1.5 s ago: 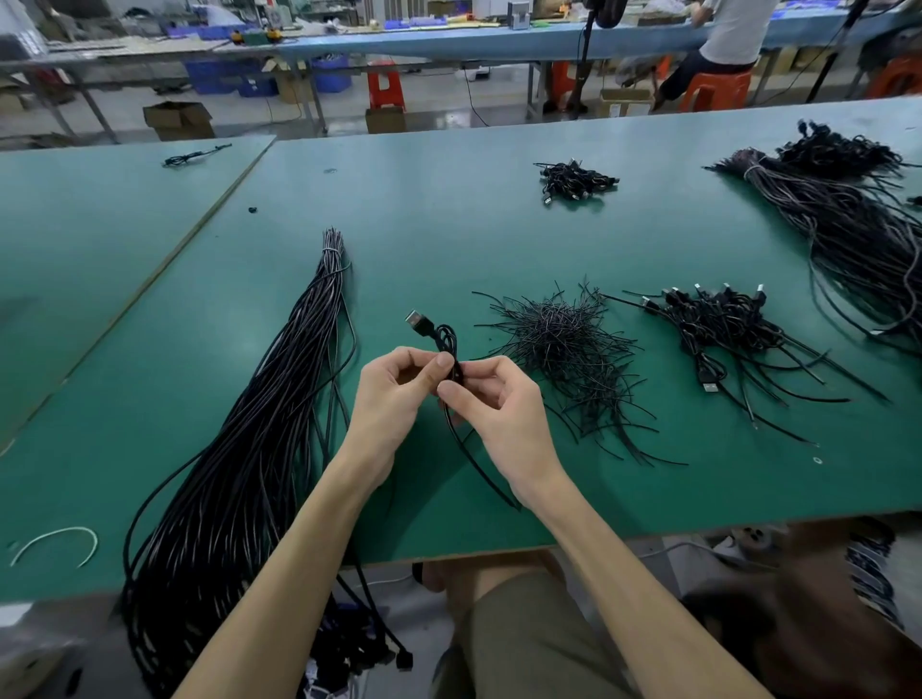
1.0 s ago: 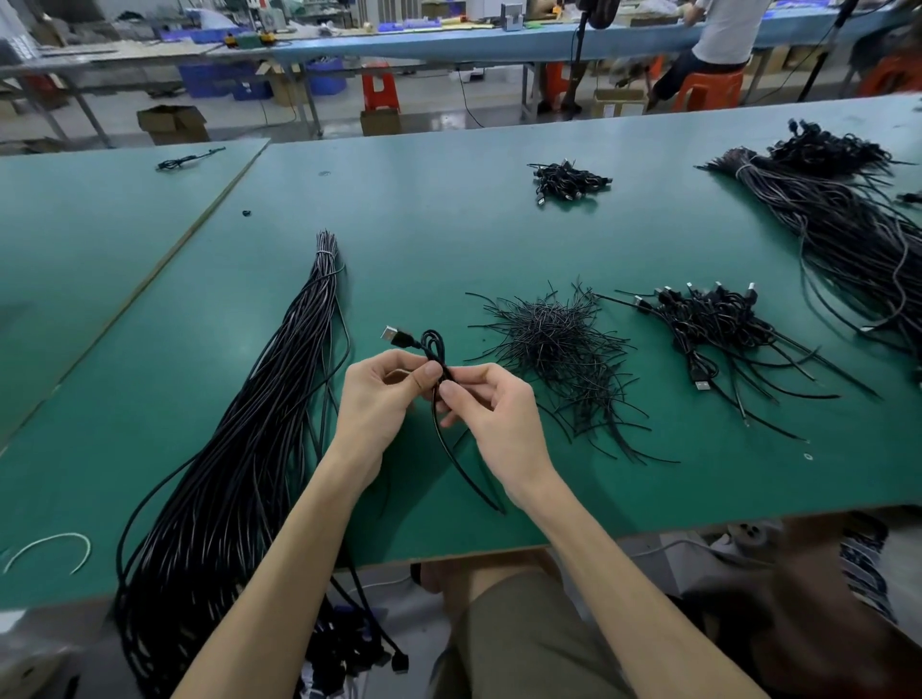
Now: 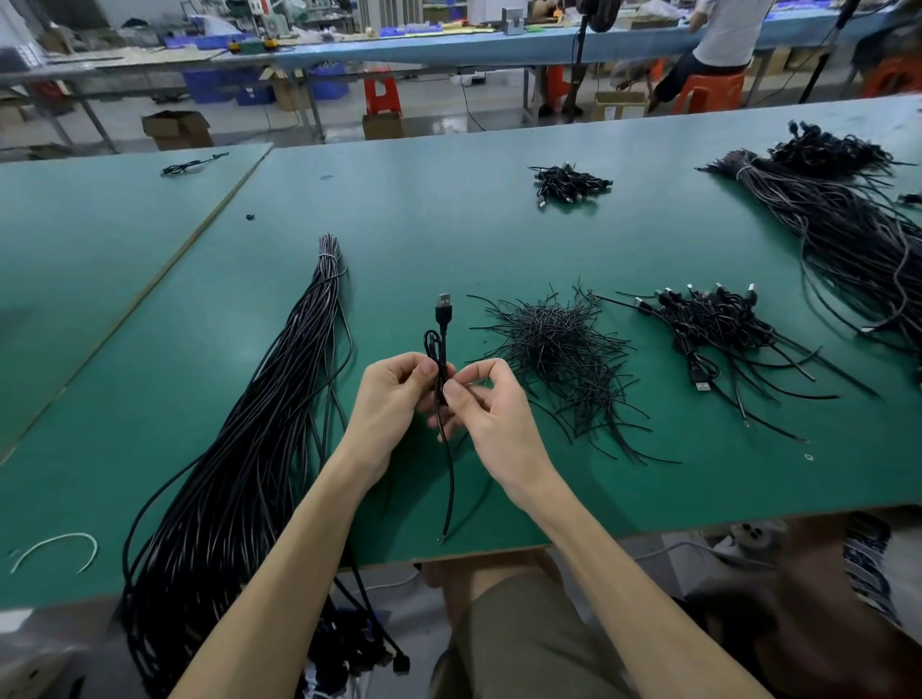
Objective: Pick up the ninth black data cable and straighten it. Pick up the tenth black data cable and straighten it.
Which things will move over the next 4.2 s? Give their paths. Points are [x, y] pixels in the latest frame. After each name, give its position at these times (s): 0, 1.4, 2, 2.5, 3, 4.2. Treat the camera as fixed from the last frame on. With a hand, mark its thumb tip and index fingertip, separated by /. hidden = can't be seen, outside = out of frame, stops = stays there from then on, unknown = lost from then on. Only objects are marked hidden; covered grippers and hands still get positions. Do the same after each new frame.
black USB data cable: [438, 370] [659, 332] [686, 333] [676, 329] stops
black USB data cable: hidden hidden hidden hidden [334, 381] [466, 396]
left hand: [433, 359]/[451, 376] [645, 337]/[650, 347] [665, 354]/[663, 326] [427, 319]/[453, 307] [362, 357]/[351, 361] [418, 430]/[419, 448]

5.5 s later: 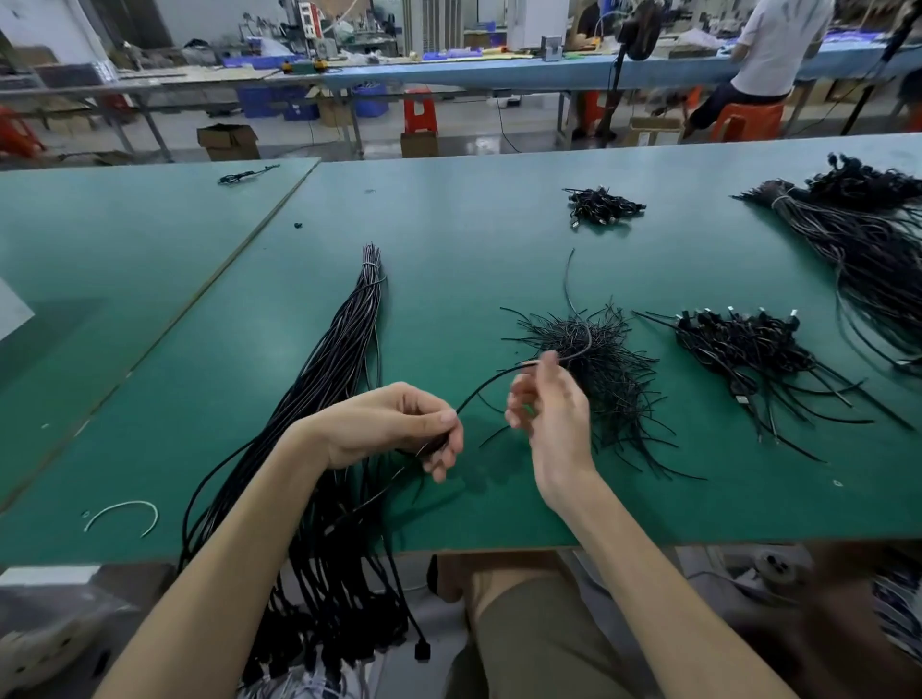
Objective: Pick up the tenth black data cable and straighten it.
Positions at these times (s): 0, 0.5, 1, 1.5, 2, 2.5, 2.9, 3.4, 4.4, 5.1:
black USB data cable: [530, 365] [541, 363] [558, 354] [547, 336] [565, 344] [552, 350] [536, 366] [522, 376] [530, 387] [521, 381]
black USB data cable: hidden [461, 457] [400, 498] [400, 498] [400, 498] [400, 498] [400, 498] [400, 498] [400, 498] hidden
left hand: [461, 420]/[456, 452] [476, 415]/[479, 436] [453, 416]/[476, 435] [492, 446]/[506, 457] [493, 409]/[503, 450] [478, 364]/[520, 395] [434, 332]/[459, 352] [424, 366]/[441, 363] [403, 333]/[469, 356] [449, 332]/[437, 404]
right hand: [536, 354]/[519, 378] [518, 371]/[505, 393] [530, 369]/[519, 381] [485, 381]/[490, 389] [500, 364]/[498, 393] [491, 374]/[496, 388] [491, 383]/[506, 386] [457, 406]/[489, 405] [463, 403]/[490, 404] [508, 370]/[496, 396]

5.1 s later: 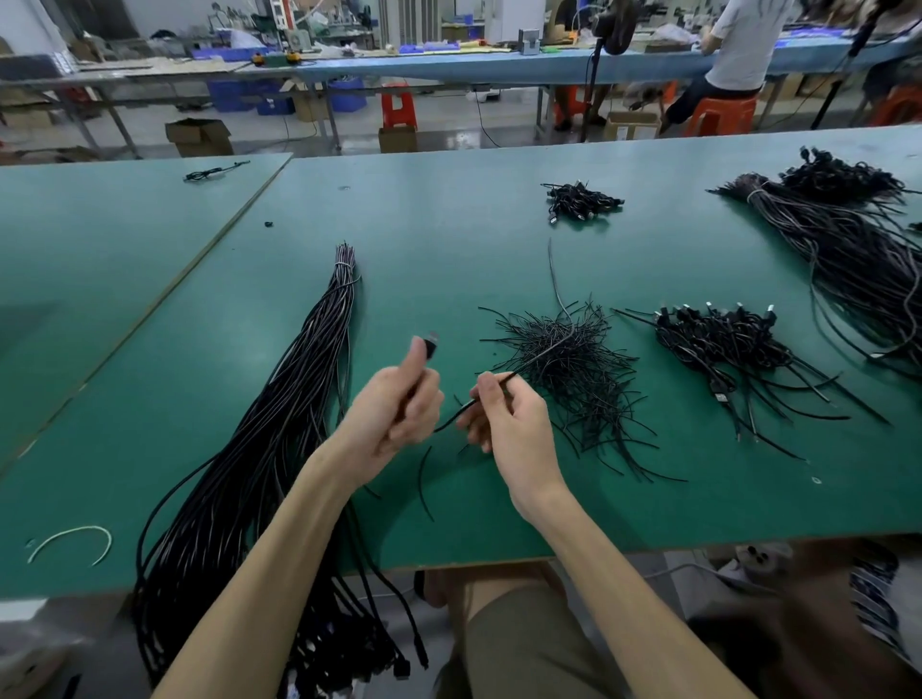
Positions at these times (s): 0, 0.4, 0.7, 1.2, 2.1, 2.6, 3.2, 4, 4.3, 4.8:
black USB data cable: [497, 385] [489, 378] [483, 379] [456, 400] [451, 390] [413, 375] [404, 379] [448, 405] [445, 389] [398, 372]
left hand: [420, 336]/[409, 412] [463, 391]/[452, 416] [458, 382]/[469, 367] [421, 344]/[474, 350] [453, 379]/[457, 416] [386, 335]/[434, 340] [356, 329]/[367, 351] [444, 361]/[419, 420] [446, 373]/[465, 394] [370, 336]/[416, 329]
right hand: [484, 374]/[473, 401] [498, 368]/[471, 382] [494, 371]/[470, 384] [444, 394]/[444, 429] [503, 359]/[463, 385] [453, 385]/[417, 385] [463, 382]/[443, 400] [488, 367]/[474, 393] [489, 368]/[453, 368] [436, 401]/[416, 373]

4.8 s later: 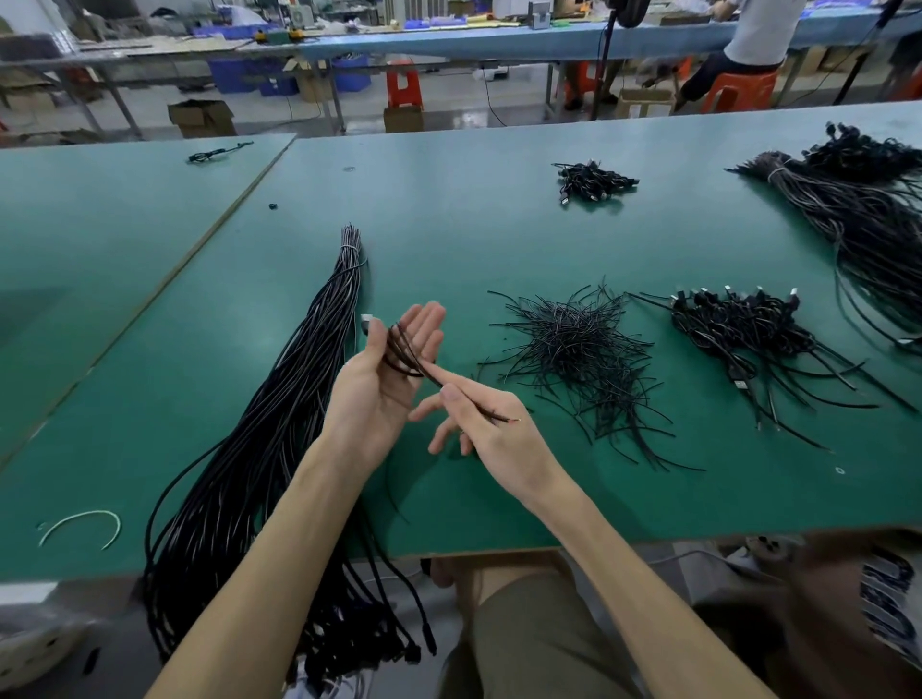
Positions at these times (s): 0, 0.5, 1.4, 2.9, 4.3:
black USB data cable: [406, 357] [393, 353] [449, 366] [451, 363] [469, 371]
left hand: [378, 321]/[424, 314] [355, 318]/[355, 345] [431, 331]/[447, 368] [451, 362]/[460, 378] [470, 376]/[453, 365]
right hand: [446, 388]/[425, 358] [455, 388]/[453, 396] [409, 414]/[466, 335] [459, 384]/[475, 340] [474, 384]/[464, 367]

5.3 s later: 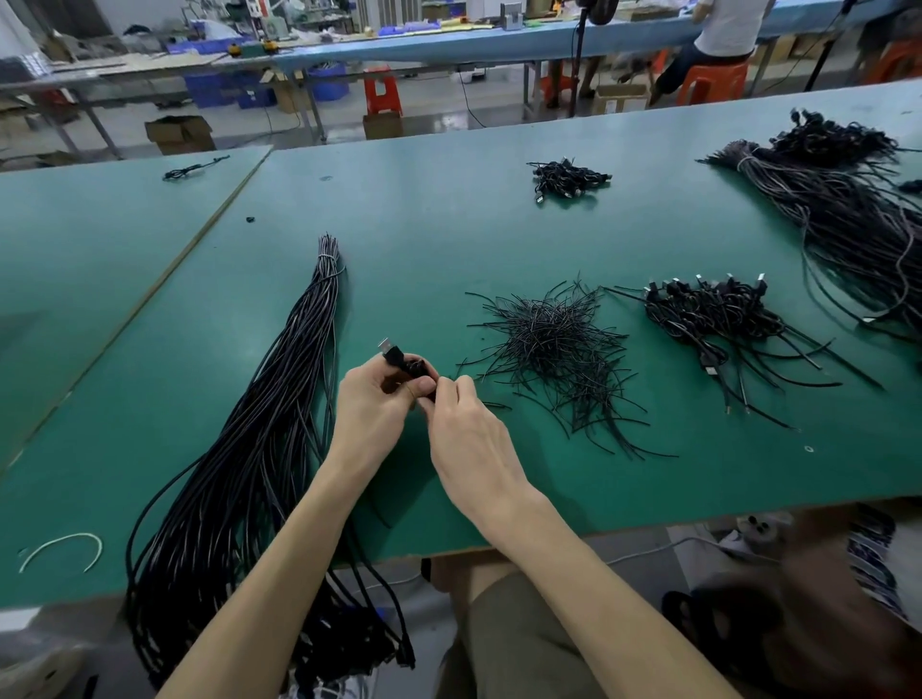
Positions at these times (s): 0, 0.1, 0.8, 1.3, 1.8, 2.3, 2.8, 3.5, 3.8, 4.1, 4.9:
black USB data cable: [425, 375] [425, 375] [429, 370] [476, 355] [504, 348] [501, 348] [491, 356] [479, 360] [472, 364] [470, 366] [477, 363]
black twist tie: hidden hidden hidden hidden hidden [474, 361] [476, 371] [465, 375] stops
left hand: [423, 384]/[434, 379] [423, 383]/[435, 379] [439, 368]/[443, 375] [471, 387]/[477, 384] [494, 377]/[489, 393] [455, 349]/[460, 354] [464, 373]/[470, 371] [453, 375]/[459, 385] [446, 375]/[452, 386] [450, 385]/[452, 385] [460, 381]/[459, 381]
right hand: [430, 398]/[438, 400] [428, 394]/[440, 401] [440, 384]/[442, 416] [484, 358]/[468, 391] [511, 354]/[489, 385] [507, 355]/[484, 386] [496, 356]/[477, 388] [484, 363]/[468, 392] [479, 368]/[466, 392] [477, 370]/[468, 398] [482, 365]/[469, 378]

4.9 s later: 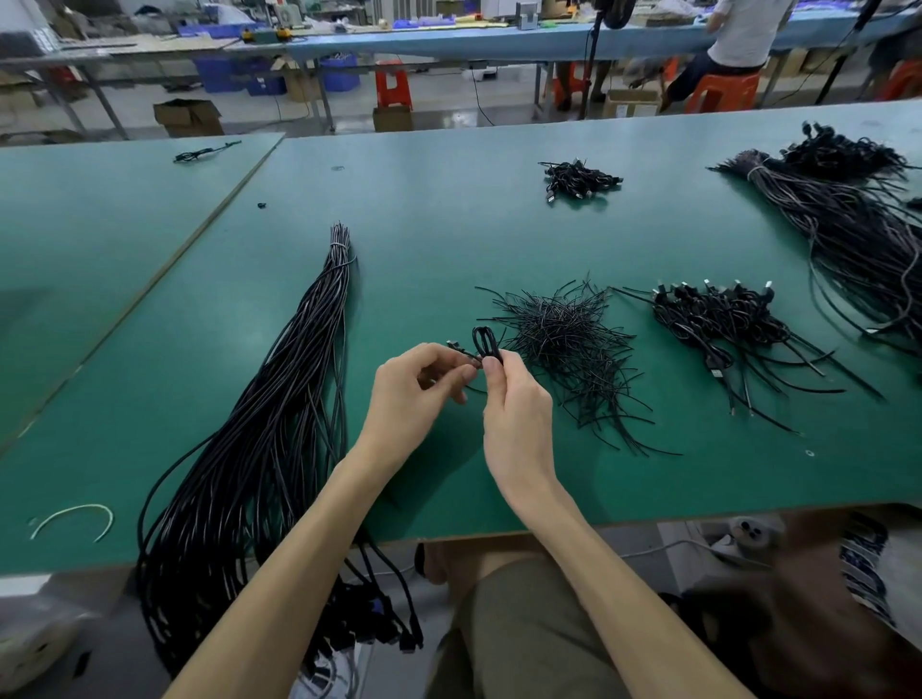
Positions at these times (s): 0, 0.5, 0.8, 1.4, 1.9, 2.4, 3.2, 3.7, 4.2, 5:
black USB data cable: [488, 355] [459, 365] [455, 371] [466, 363] [456, 362] [463, 359] [472, 362] [465, 365] [464, 362] [471, 367]
black twist tie: [477, 363] [474, 368] [473, 370] [469, 376] [457, 373] [465, 369] stops
left hand: [471, 372]/[469, 372] [470, 341]/[458, 385] [459, 335]/[450, 382] [472, 367]/[467, 393] [455, 371]/[459, 387] [453, 369]/[466, 373] [460, 376]/[461, 386] [448, 373]/[450, 382] [458, 376]/[453, 386] [475, 378]/[468, 385]
right hand: [494, 357]/[479, 369] [478, 390]/[470, 370] [478, 393]/[466, 363] [478, 379]/[486, 337] [465, 371]/[473, 339] [479, 362]/[473, 343] [488, 361]/[493, 382] [468, 373]/[472, 377] [473, 364]/[472, 379] [477, 366]/[484, 379]

